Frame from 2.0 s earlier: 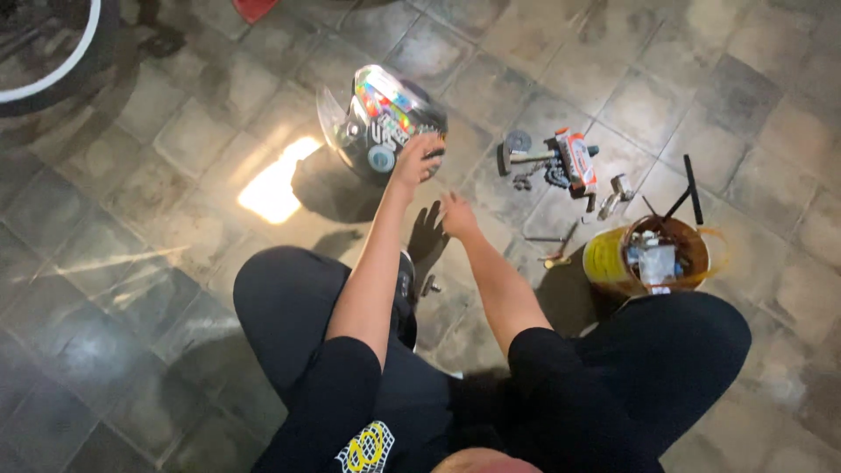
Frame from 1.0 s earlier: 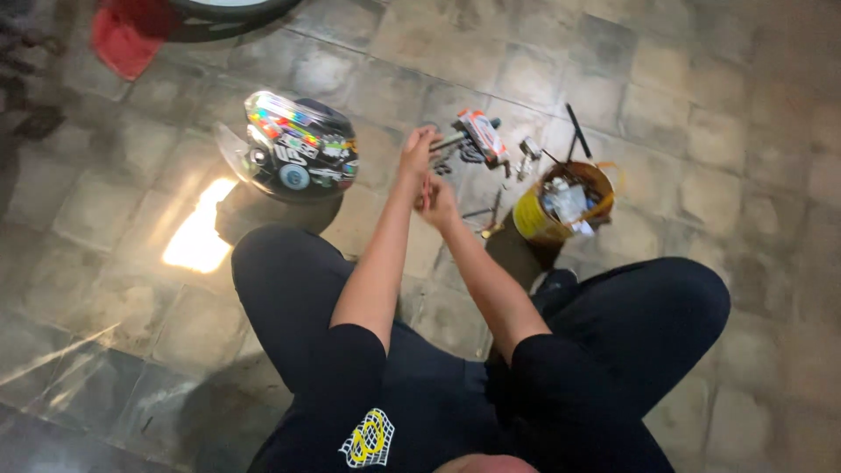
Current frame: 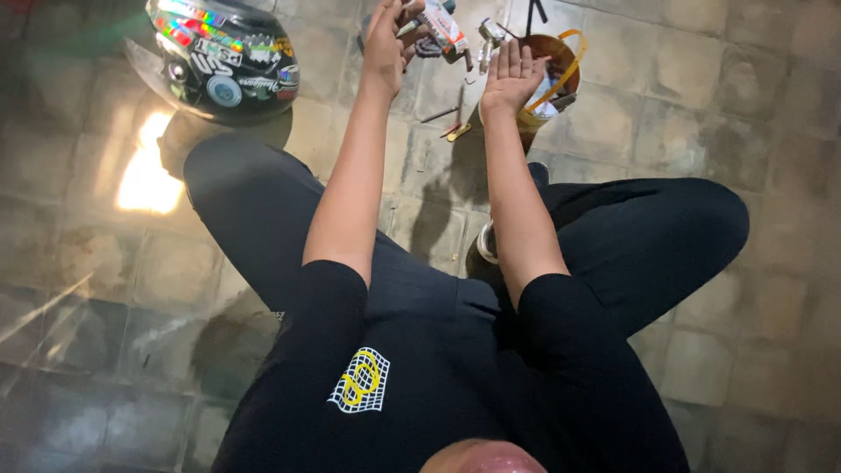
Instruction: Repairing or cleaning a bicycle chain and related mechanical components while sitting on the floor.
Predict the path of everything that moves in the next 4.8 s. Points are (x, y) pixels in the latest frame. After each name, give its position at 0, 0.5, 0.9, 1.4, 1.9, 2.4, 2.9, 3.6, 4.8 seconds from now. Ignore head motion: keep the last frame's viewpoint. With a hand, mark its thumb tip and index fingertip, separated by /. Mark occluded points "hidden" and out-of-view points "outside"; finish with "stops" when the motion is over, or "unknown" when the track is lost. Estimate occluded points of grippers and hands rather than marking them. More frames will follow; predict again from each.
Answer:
orange and white packet: (444, 26) (444, 26) (444, 26) (444, 26) (444, 26) (444, 26) (444, 26) (435, 19) (391, 94)
T-shaped metal tool: (354, 207) (354, 207) (369, 188) (348, 164) (359, 143) (359, 143) (362, 142) hidden hidden
short red tool: hidden hidden hidden hidden hidden (434, 90) (398, 143) stops
left hand: (394, 4)/outside (329, 29)/(345, 30) (245, 79)/(250, 65) (260, 78)/(268, 69) (323, 42)/(331, 35) (339, 48)/(345, 41) (363, 103)/(363, 119) (375, 117)/(371, 120) (382, 85)/(367, 89)
right hand: (546, 60)/(529, 41) (438, 93)/(430, 91) (368, 183)/(364, 186) (359, 162)/(365, 140) (446, 134)/(465, 128) (417, 124)/(413, 131) (422, 120)/(432, 108) (438, 49)/(463, 30) (404, 121)/(399, 133)

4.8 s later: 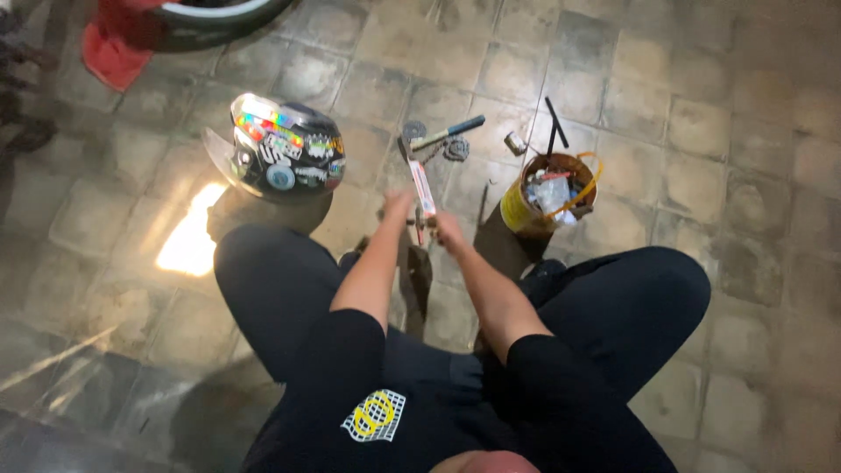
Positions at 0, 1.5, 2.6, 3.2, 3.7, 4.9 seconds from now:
orange and white packet: (422, 188) (575, 183) stops
small yellow-handled tool: (468, 220) (468, 220) (445, 231) hidden hidden (571, 175)
shiny metal cylinder tool: (509, 165) (509, 165) (430, 212) (430, 217) (430, 214) (447, 212)
short black rod: (457, 207) (457, 207) (457, 207) (443, 224) (432, 239) (470, 243)
left hand: (416, 183)/(401, 183) (506, 190)/(502, 189) (413, 191)/(419, 193) (424, 187)/(428, 190) (422, 184)/(427, 186) (487, 191)/(488, 192)
right hand: (431, 212)/(425, 222) (566, 202)/(601, 185) (445, 249)/(450, 225) (446, 244)/(446, 238) (445, 246)/(448, 243) (586, 170)/(579, 172)

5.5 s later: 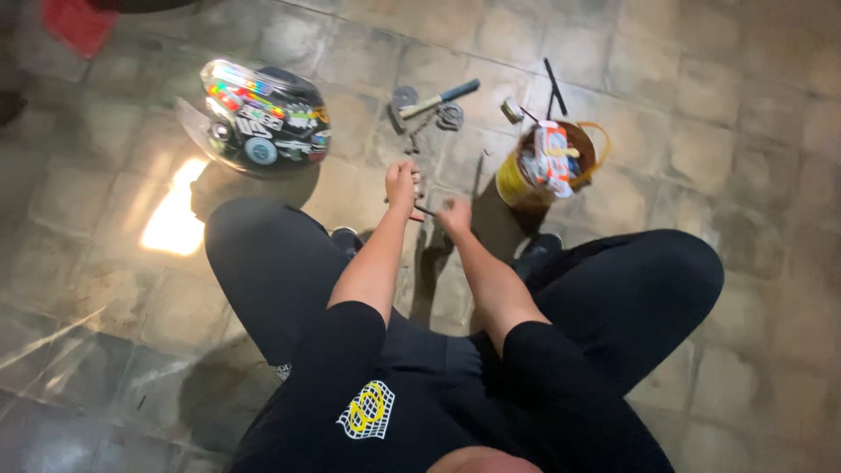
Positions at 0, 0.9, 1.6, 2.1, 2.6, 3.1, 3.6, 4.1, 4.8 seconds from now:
bicycle chain: (447, 118) (447, 118) (447, 118) (447, 118) (447, 118) (447, 118) (447, 118) (447, 118) (419, 128)
boxy silver metal part: (513, 110) (513, 110) (513, 110) (513, 110) (513, 110) (513, 110) (523, 112) (483, 127) (470, 172)
short black rod: (426, 209) hidden hidden hidden hidden (461, 178) (473, 197) stops
left hand: (410, 153)/(414, 158) (426, 145)/(430, 149) (507, 116)/(518, 115) (467, 132)/(478, 132) (447, 144)/(455, 145) (426, 150)/(430, 155) (399, 173)/(393, 185) (397, 173)/(393, 178) (386, 167)/(389, 178)
right hand: (436, 210)/(447, 200) (455, 135)/(452, 136) (538, 147)/(538, 142) (510, 140)/(505, 143) (528, 145)/(520, 142) (478, 169)/(481, 165) (490, 110)/(522, 100) (468, 121)/(480, 105) (416, 140)/(416, 115)

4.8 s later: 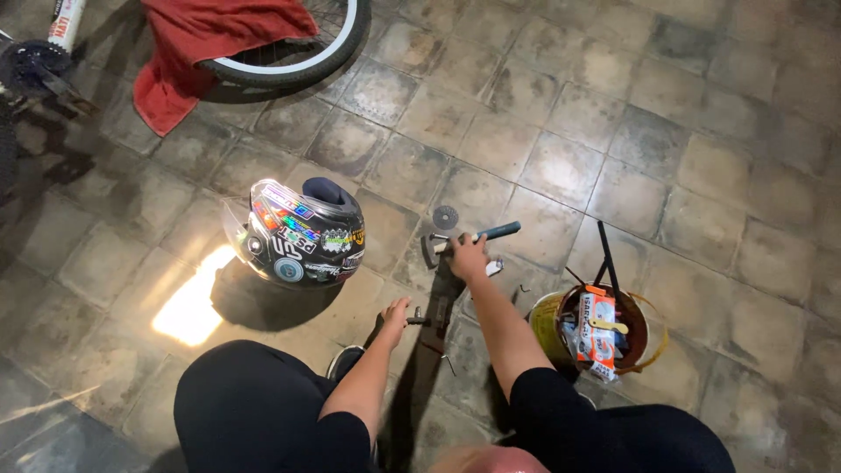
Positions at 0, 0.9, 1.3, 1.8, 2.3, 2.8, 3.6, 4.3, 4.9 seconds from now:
bicycle chain: (451, 250) (456, 322) (460, 302) (475, 269) (463, 281) (472, 273) (450, 287) (441, 262) (475, 294)
left hand: (409, 290)/(411, 297) (444, 312)/(432, 307) (453, 279)/(440, 268) (476, 265)/(478, 250) (457, 250)/(463, 232) (451, 248)/(449, 236) (449, 222)/(447, 233) (435, 208)/(439, 221) (462, 266)/(461, 246)
right hand: (446, 261)/(450, 236) (450, 327)/(469, 329) (461, 281)/(470, 288) (484, 254)/(484, 258) (478, 248)/(457, 264) (494, 234)/(481, 242) (460, 258)/(460, 240) (453, 274)/(461, 239) (476, 250)/(472, 239)

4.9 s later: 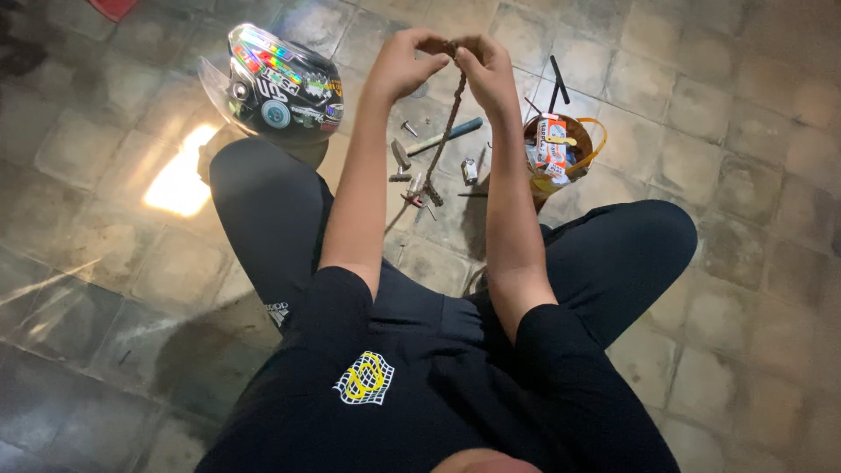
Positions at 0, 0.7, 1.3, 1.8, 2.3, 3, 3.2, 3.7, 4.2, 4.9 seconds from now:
bicycle chain: (459, 89) (465, 68) (454, 53) (455, 86) (450, 99) (461, 46) (464, 53) (439, 90) (450, 79) (450, 68)
left hand: (447, 59)/(445, 44) (451, 35)/(452, 22) (447, 44)/(446, 34) (445, 49)/(445, 44) (431, 64)/(428, 63) (443, 34)/(451, 42) (455, 42)/(448, 37) (441, 35)/(459, 76) (449, 87)/(439, 23) (430, 41)/(456, 75)
right hand: (457, 51)/(454, 45) (464, 28)/(470, 4) (456, 41)/(462, 13) (456, 51)/(463, 35) (435, 71)/(439, 49) (449, 44)/(474, 6) (456, 50)/(454, 27) (453, 76)/(455, 40) (458, 49)/(449, 63) (452, 53)/(473, 13)

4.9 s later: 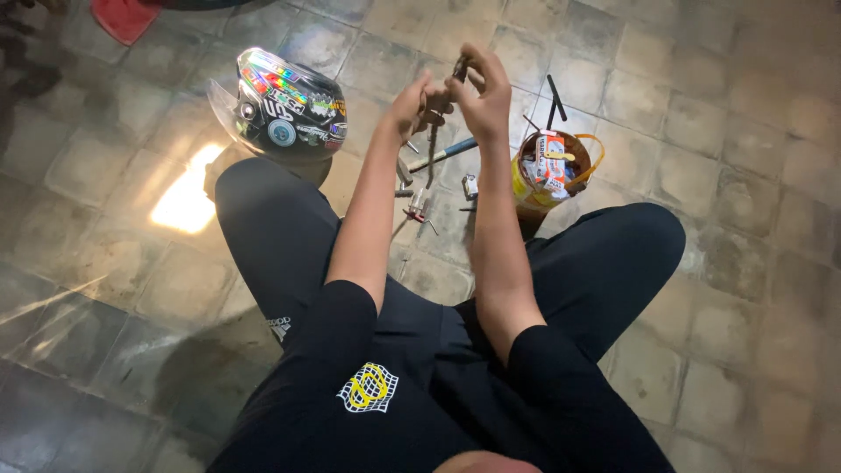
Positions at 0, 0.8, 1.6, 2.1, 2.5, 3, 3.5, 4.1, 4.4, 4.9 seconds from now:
bicycle chain: (449, 89) (461, 73) (460, 79) (491, 76) (443, 138) (447, 125) (524, 120) (570, 164) stops
left hand: (430, 65)/(456, 96) (458, 82)/(449, 58) (460, 84)/(443, 50) (446, 144)/(450, 136) (436, 110)/(435, 108) (423, 97)/(417, 112) (472, 98)/(476, 102) (519, 128)/(525, 126) (494, 109)/(502, 106) (440, 106)/(451, 103)
right hand: (451, 76)/(471, 38) (465, 69)/(470, 47) (475, 54)/(466, 45) (476, 63)/(506, 46) (440, 134)/(439, 112) (474, 90)/(436, 95) (562, 119)/(537, 94) (606, 157)/(596, 165) (593, 130)/(598, 117) (489, 125)/(487, 116)

